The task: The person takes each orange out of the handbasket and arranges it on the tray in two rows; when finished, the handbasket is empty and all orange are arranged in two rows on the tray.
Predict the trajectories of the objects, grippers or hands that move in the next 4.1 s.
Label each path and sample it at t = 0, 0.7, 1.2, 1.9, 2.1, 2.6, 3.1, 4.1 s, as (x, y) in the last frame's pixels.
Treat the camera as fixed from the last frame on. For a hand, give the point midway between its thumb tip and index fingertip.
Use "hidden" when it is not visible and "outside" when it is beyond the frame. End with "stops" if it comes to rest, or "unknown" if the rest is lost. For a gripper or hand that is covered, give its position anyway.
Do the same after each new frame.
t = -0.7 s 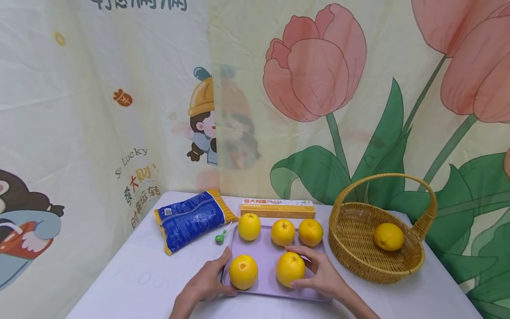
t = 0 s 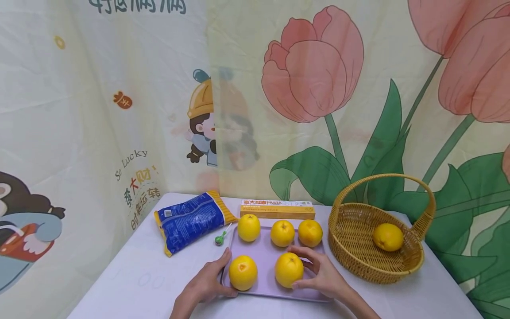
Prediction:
orange: (388, 237) (388, 237) (388, 236) (363, 231) (355, 232) (355, 235) (348, 253) (324, 274)
right hand: (290, 266) (359, 237) (375, 234) (359, 228) (354, 227) (356, 229) (349, 247) (323, 270)

